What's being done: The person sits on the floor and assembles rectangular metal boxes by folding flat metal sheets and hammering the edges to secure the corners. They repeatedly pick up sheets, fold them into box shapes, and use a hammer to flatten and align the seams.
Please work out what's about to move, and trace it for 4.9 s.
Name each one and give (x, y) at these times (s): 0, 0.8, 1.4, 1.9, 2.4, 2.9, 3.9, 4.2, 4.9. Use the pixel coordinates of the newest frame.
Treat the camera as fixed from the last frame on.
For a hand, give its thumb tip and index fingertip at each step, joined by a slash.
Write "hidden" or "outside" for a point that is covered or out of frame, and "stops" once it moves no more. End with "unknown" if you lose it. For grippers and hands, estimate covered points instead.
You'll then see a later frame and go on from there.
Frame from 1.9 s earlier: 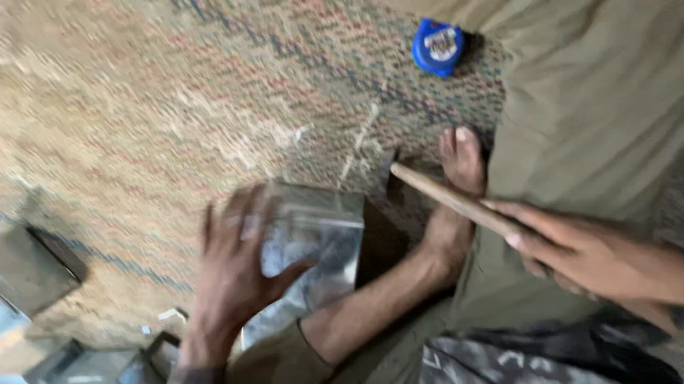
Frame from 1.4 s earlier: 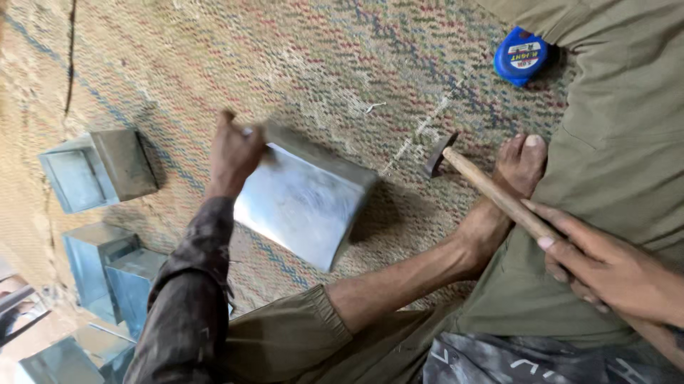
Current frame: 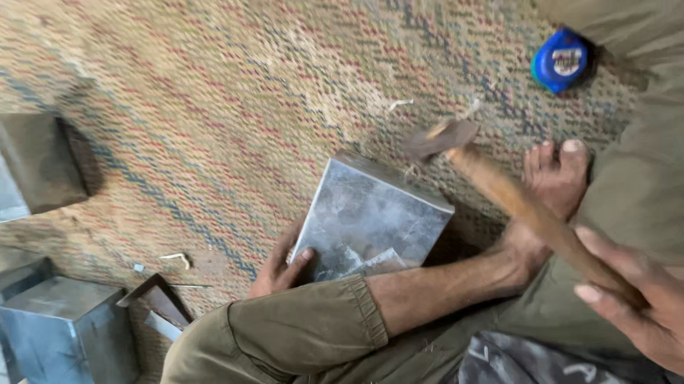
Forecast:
wooden-handled hammer: (524, 208) (537, 236) (541, 231) (513, 205) (482, 179) (421, 157) (501, 277) (509, 279) (502, 274)
closed sheet-metal box: (369, 226) (374, 231) (345, 241) (352, 238) (350, 243) (352, 245) (346, 240) (350, 236) (339, 234)
left hand: (359, 221)/(359, 199) (433, 205)/(433, 171) (527, 203)/(531, 184) (529, 188)/(546, 191) (535, 201)/(550, 204) (519, 199)/(534, 202) (528, 194)/(514, 174) (549, 200)/(540, 176) (533, 179)/(531, 170)
right hand: (580, 284)/(578, 226) (608, 302)/(589, 249) (601, 284)/(579, 264) (583, 259)/(567, 236) (535, 227)/(530, 209) (458, 178)/(442, 154) (570, 332)/(555, 295) (562, 334)/(539, 313) (555, 341)/(531, 307)

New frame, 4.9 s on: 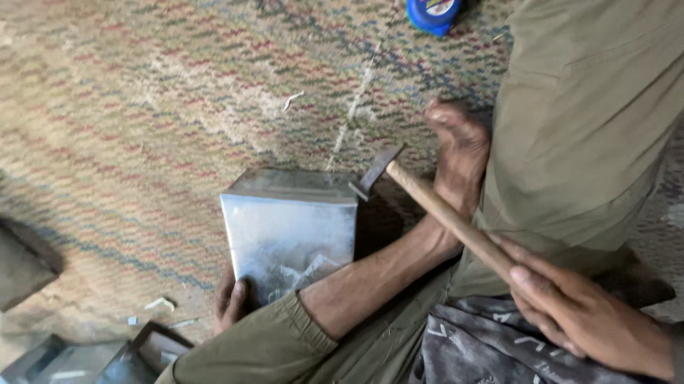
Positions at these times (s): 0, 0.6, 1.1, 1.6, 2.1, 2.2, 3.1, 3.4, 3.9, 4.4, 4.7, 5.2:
wooden-handled hammer: (460, 226) (402, 189) (337, 136) (351, 159) (342, 163) (356, 155) (421, 154) (416, 129) (431, 227) (429, 202) (398, 194) (413, 159)
closed sheet-metal box: (291, 237) (266, 249) (282, 245) (275, 252) (285, 242) (283, 244) (259, 255) (254, 254) (249, 259) (247, 258) (251, 259) (229, 242)
left hand: (462, 122)/(464, 109) (463, 128)/(453, 111) (209, 223)/(205, 210) (213, 226)/(216, 214) (218, 226)/(223, 216) (214, 227)/(220, 219) (243, 236)/(235, 220) (237, 235)/(231, 220) (231, 231)/(225, 221) (227, 231)/(222, 221) (220, 228)/(218, 217) (215, 250)/(203, 243)
right hand: (519, 280)/(496, 250) (437, 231)/(415, 191) (376, 168)/(343, 122) (402, 187)/(375, 151) (377, 201)/(365, 160) (390, 194)/(379, 155) (469, 212)/(460, 169) (476, 181)/(456, 143) (489, 274)/(476, 235) (479, 259)/(467, 227) (455, 237)/(437, 195) (446, 209)/(428, 164)

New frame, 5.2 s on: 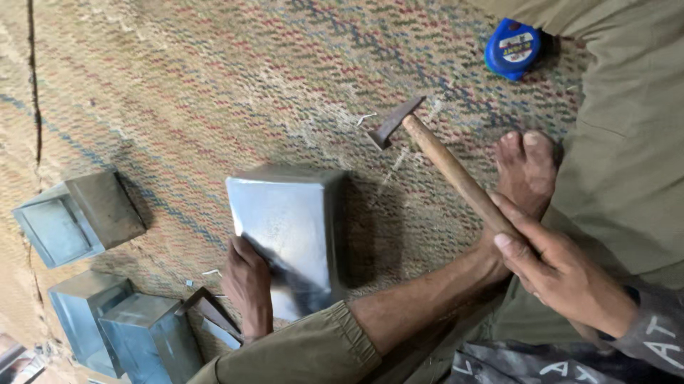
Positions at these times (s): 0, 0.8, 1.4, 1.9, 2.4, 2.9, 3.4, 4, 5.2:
wooden-handled hammer: (470, 192) (404, 168) (408, 170) (394, 181) (441, 164) (461, 240) (422, 188) (420, 194) (410, 205)
closed sheet-metal box: (286, 235) (302, 245) (301, 246) (294, 236) (276, 248) (289, 245) (273, 249) stops
left hand: (275, 239)/(265, 231) (271, 277)/(263, 259) (272, 281)/(264, 262) (266, 267)/(261, 247) (369, 273)/(323, 223) (355, 287)/(317, 235) (330, 226)/(280, 196) (303, 222)/(274, 206) (294, 218)/(267, 201)
right hand: (496, 245)/(484, 199) (451, 208)/(428, 167) (451, 213)/(432, 182) (429, 210)/(410, 166) (463, 208)/(452, 169) (509, 291)/(492, 244) (471, 245)/(459, 194) (486, 239)/(461, 204) (455, 252)/(441, 210)

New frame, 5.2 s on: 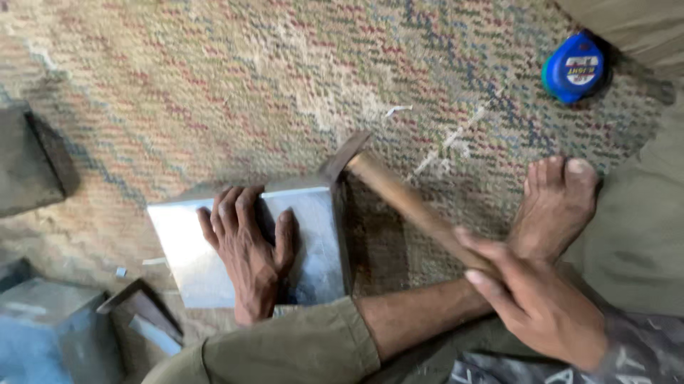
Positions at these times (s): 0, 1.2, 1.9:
wooden-handled hammer: (422, 215) (439, 159) (439, 159)
closed sheet-metal box: (254, 243) (209, 187) (206, 229)
left hand: (288, 211)/(257, 185) (127, 246)/(129, 229) outside/(95, 320)
right hand: (473, 274)/(460, 227) (285, 226)/(284, 161) (176, 239)/(150, 160)

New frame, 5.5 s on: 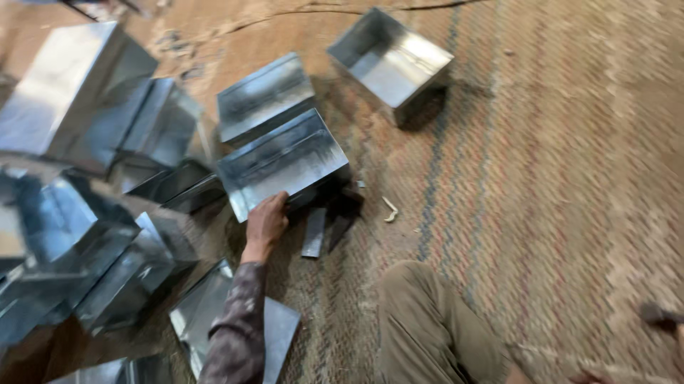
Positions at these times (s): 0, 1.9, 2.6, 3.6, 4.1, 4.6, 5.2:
open sheet-metal box: (283, 165) (640, 320) (640, 320) (579, 306) (627, 310) (612, 308) (606, 311)
flat sheet-metal box panel: (269, 336) (274, 306) (644, 313) (580, 296) (630, 304) (616, 303) (608, 303)
left hand: (283, 206)/(283, 200) (261, 345)/(250, 353) (532, 267)/(518, 249) (523, 278)/(508, 251) (536, 271)/(510, 237) (522, 229)/(517, 228) (519, 228)/(517, 223)

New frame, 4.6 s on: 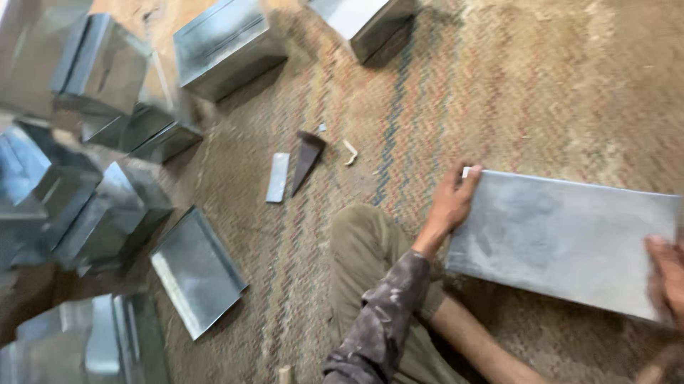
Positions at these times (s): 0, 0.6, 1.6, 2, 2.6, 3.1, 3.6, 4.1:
open sheet-metal box: (561, 247) (551, 250) (551, 269) (535, 260) (533, 249) (525, 245) (536, 234) (562, 237)
flat sheet-metal box panel: (566, 243) (551, 242) (547, 258) (532, 254) (531, 242) (531, 234) (535, 222) (571, 234)
left hand: (476, 171)/(475, 171) (473, 170)/(476, 166) (530, 154)/(507, 159) (478, 154)/(476, 169) (463, 156)/(464, 171) (428, 190)/(423, 183) (444, 204)/(445, 190) (466, 223)/(471, 203)
right hand: (633, 251)/(648, 254) (635, 262)/(648, 253) (609, 287)/(636, 263) (591, 258)/(590, 241) (588, 254)/(592, 240) (578, 281)/(593, 266) (641, 243)/(646, 228) outside

